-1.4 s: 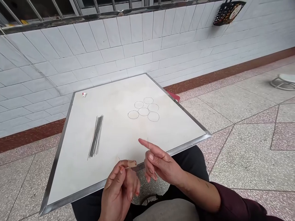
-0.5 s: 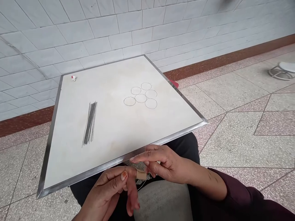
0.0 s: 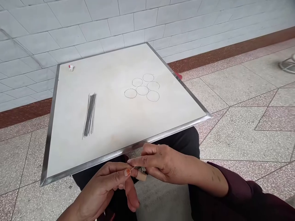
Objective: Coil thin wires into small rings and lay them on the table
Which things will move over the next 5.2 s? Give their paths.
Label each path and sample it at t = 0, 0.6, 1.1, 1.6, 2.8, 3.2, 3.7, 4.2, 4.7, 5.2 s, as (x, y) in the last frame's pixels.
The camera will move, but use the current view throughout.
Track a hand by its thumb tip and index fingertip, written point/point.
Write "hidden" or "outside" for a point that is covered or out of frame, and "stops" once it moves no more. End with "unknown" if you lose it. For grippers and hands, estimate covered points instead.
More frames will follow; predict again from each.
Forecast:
thin silver wire loop: (137, 170) (140, 171) (147, 160) (146, 161) (145, 159) (147, 159) (148, 159) (149, 160) (150, 161) (148, 159)
left hand: (132, 169)/(143, 178) (140, 174)/(148, 185) (139, 165)/(145, 171) (137, 167)/(135, 171) (136, 166)/(131, 167) (137, 166)/(131, 166) (140, 163)/(137, 164) (138, 164)/(140, 164) (140, 166)/(140, 168) (138, 164)/(137, 164)
right hand: (145, 167)/(129, 165) (140, 174)/(132, 173) (143, 160)/(138, 151) (143, 160)/(132, 151) (152, 194)/(134, 148) (153, 192)/(135, 148) (159, 198)/(131, 142) (155, 192)/(135, 152) (155, 191)/(134, 151) (154, 189)/(133, 147)

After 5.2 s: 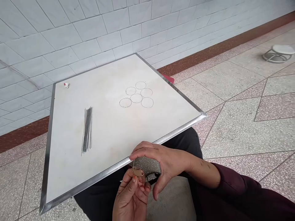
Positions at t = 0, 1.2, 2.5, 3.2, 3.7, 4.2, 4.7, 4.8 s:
thin silver wire loop: (147, 170) (133, 164) (141, 162) (146, 167) (149, 173) (151, 175) (145, 170) (145, 166)
left hand: (137, 177)/(136, 177) (128, 173)/(123, 171) (133, 172)/(130, 169) (137, 175)/(136, 174) (141, 177)/(142, 176) (143, 179)/(145, 183) (141, 178)/(143, 178) (140, 179)/(142, 180)
right hand: (156, 203)/(130, 160) (148, 171)/(146, 167) (153, 196)/(128, 146) (155, 194)/(130, 156) (159, 198)/(130, 163) (163, 204)/(132, 170) (160, 200)/(130, 155) (155, 191)/(133, 148)

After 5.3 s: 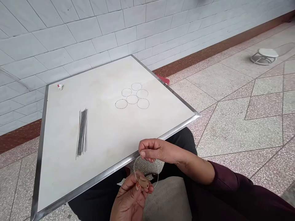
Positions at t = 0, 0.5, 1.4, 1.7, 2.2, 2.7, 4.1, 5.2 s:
thin silver wire loop: (146, 171) (125, 164) (122, 162) (124, 162) (126, 162) (124, 162) (124, 164) (137, 182)
left hand: (140, 182)/(142, 185) (122, 174)/(124, 170) (121, 176)/(122, 172) (124, 175)/(125, 171) (126, 178)/(126, 174) (124, 177)/(123, 177) (120, 177)/(118, 176) (128, 186)/(132, 192)
right hand: (138, 156)/(143, 157) (136, 180)/(133, 173) (133, 176)/(131, 173) (132, 179)/(132, 177) (134, 181)/(135, 180) (135, 177)/(136, 176) (135, 174)/(137, 169) (140, 168)/(143, 166)

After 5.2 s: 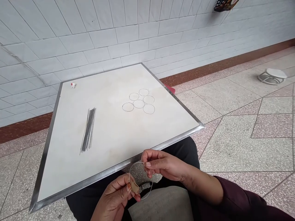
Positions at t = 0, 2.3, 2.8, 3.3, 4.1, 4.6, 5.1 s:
thin silver wire loop: (141, 180) (149, 190) (148, 189) (142, 185) (137, 177) (137, 176) (141, 181)
right hand: (145, 167)/(147, 166) (137, 175)/(137, 177) (138, 174)/(135, 177) (140, 170)/(135, 167) (141, 168)/(135, 166) (146, 166)/(139, 162) (148, 164)/(145, 164)

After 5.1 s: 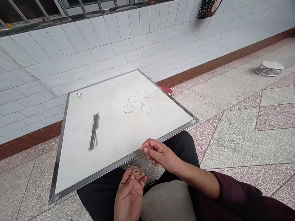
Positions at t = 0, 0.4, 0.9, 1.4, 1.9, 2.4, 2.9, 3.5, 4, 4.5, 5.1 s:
thin silver wire loop: (139, 163) (138, 162) (137, 163) (136, 159) (137, 157) (137, 158) (138, 157) (136, 130) (139, 121) (138, 119) (137, 120)
left hand: (134, 173)/(135, 174) (134, 169)/(137, 168) (128, 169)/(134, 162) (131, 167)/(132, 165) (130, 166)/(132, 164) (132, 167)/(131, 167) (133, 166)/(133, 164) (136, 126)/(137, 125) (138, 119)/(137, 117) (135, 120)/(132, 114) (136, 124)/(132, 115)
right hand: (143, 149)/(142, 152) (142, 150)/(140, 151) (141, 150)/(140, 150) (142, 151)/(140, 150) (142, 149)/(141, 149) (142, 148)/(142, 148) (143, 147)/(141, 148) (151, 139)/(151, 140) (152, 137)/(151, 137) (152, 134)/(151, 134) (139, 130)/(138, 115)

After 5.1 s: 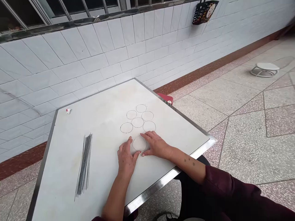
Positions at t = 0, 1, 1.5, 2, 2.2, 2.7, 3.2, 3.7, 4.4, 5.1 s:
right hand: (143, 157)/(140, 135) (140, 153)/(139, 137) (143, 145)/(141, 139) (142, 145)/(141, 137) (142, 146)/(141, 137) (142, 145)/(141, 139) (140, 142)/(139, 138) (136, 136)/(137, 137) (139, 148)/(135, 137) (139, 149)/(135, 136)

